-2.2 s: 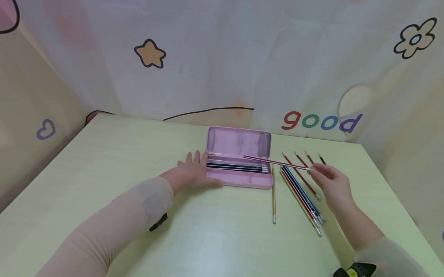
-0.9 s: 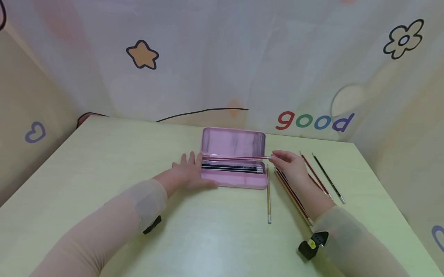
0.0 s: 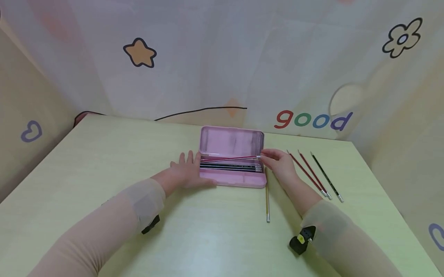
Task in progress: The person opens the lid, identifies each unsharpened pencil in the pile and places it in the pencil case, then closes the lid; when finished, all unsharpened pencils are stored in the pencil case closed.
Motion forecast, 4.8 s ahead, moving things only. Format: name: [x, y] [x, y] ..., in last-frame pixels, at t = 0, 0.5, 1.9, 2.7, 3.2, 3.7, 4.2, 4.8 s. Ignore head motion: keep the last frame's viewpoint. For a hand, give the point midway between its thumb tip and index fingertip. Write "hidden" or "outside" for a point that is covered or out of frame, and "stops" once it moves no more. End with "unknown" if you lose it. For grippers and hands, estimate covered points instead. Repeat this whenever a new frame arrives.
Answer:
right hand: [260, 153] [260, 153] [266, 158] [278, 162] [288, 170] [301, 184] [309, 199] [306, 209]

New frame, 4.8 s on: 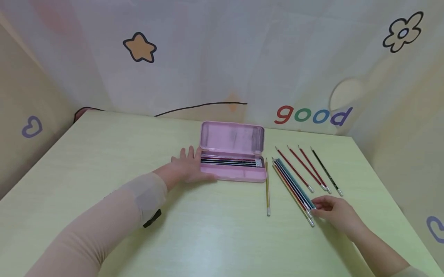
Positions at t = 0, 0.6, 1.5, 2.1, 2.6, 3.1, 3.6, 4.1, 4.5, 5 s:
light blue striped pencil: [297, 184] [303, 176] [292, 162] [272, 159] [255, 157] [242, 156] [233, 155] stops
right hand: [306, 203] [321, 191] [318, 168] [299, 161] [282, 154] [274, 149] [265, 151] [265, 148] [265, 149] [277, 155]

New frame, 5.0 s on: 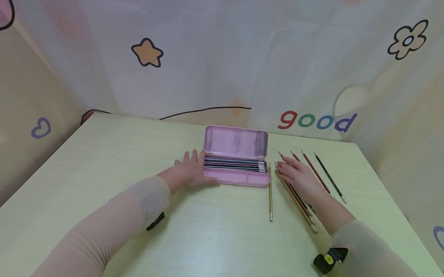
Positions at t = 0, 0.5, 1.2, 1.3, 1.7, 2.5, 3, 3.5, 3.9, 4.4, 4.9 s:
dark blue patterned pencil: [300, 192] [300, 192] [300, 192] [300, 192] [300, 192] [302, 182] [291, 170] [277, 167] [258, 162] [247, 161] [236, 160]
right hand: [280, 159] [302, 176] [316, 193] [316, 197] [312, 206] [323, 193] [317, 178] [303, 171] [288, 163] [277, 158] [265, 156]

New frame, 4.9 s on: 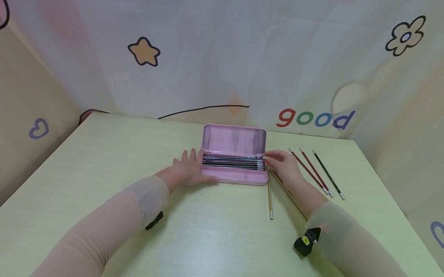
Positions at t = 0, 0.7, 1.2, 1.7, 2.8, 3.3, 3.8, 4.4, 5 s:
gold pencil: [293, 199] [293, 199] [293, 199] [293, 199] [293, 199] [293, 199] [292, 199] [298, 198] [302, 185]
right hand: [264, 154] [260, 156] [263, 155] [277, 158] [307, 198] [309, 215] [307, 215] [317, 214] [329, 190]

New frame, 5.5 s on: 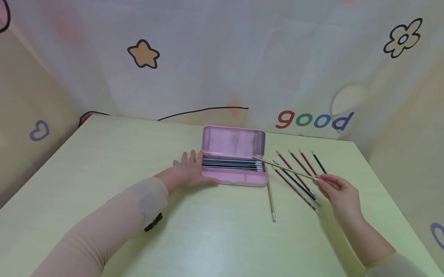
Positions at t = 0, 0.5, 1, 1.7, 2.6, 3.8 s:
pink metal pencil case: [234, 157] [234, 157] [234, 157] [234, 157] [233, 156] [233, 170]
gold pencil: [286, 168] [257, 161] [241, 162] [231, 165] [231, 168] hidden
right hand: [313, 175] [287, 160] [272, 157] [261, 160] [269, 172] [269, 167]

